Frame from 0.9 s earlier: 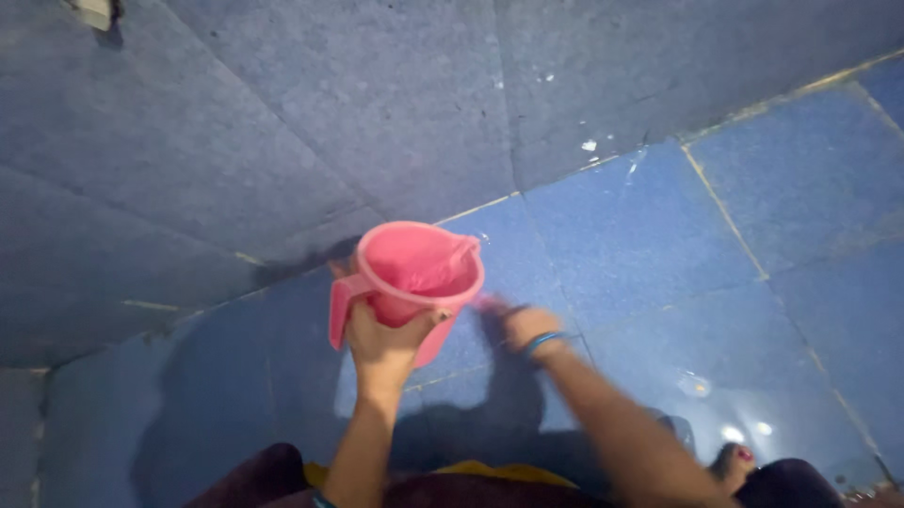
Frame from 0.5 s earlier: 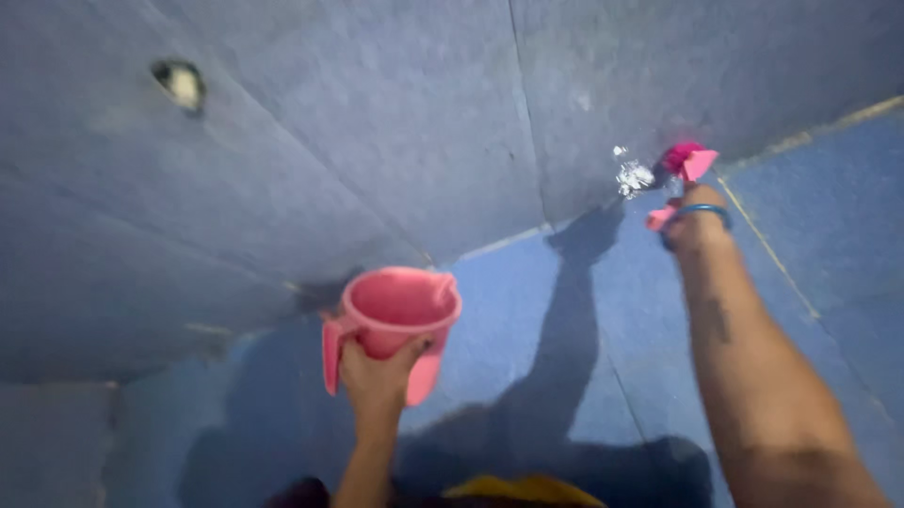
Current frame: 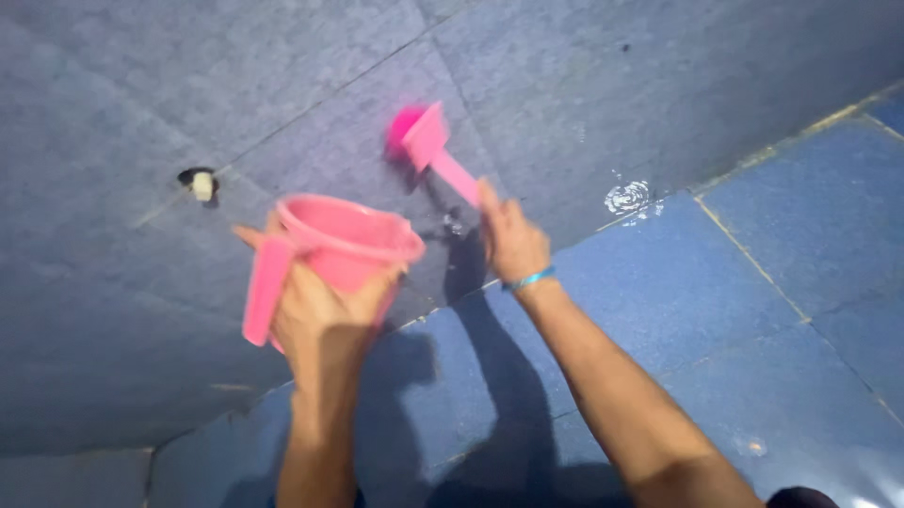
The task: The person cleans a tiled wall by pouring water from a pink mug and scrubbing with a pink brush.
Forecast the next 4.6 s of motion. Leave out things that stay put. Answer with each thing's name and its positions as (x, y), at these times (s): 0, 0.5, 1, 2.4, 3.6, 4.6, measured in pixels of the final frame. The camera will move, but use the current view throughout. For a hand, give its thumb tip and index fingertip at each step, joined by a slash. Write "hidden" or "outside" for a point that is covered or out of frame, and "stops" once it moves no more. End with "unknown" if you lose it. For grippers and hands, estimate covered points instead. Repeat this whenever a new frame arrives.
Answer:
pink plastic mug: (336, 268) (298, 244) (276, 266) (271, 280) (229, 242) (228, 293)
pink scrub brush: (445, 165) (512, 178) (673, 142) (477, 283) (439, 188) (501, 63)
left hand: (403, 265)/(265, 221) (299, 222)/(250, 188) (288, 259)/(237, 220) (289, 275)/(233, 239) (306, 232)/(207, 219) (267, 267)/(181, 253)
right hand: (490, 224)/(490, 187) (498, 235)/(533, 205) (631, 164)/(659, 155) (467, 310)/(496, 290) (457, 246)/(471, 211) (520, 113)/(502, 94)

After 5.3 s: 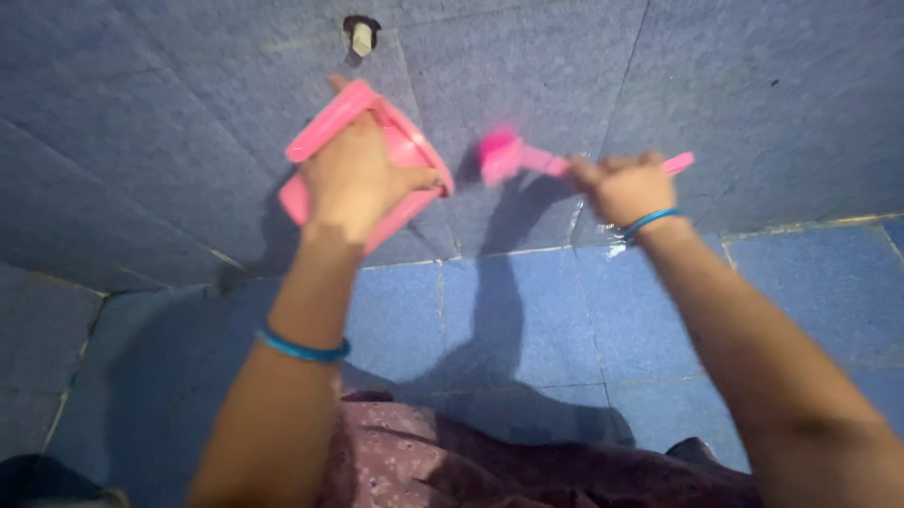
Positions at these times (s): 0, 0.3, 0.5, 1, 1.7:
pink plastic mug: (370, 167) (407, 125) (377, 110) (350, 157) (370, 156)
pink scrub brush: (551, 164) (527, 150) (718, 45) (566, 178) (585, 115)
left hand: (437, 181)/(355, 104) (459, 100)/(343, 34) (400, 69)/(345, 56) (379, 113)/(322, 93) (399, 124)/(345, 104)
right hand: (586, 175)/(576, 154) (562, 168)/(553, 145) (698, 91)/(715, 70) (594, 190)/(585, 170) (619, 146)/(615, 130)

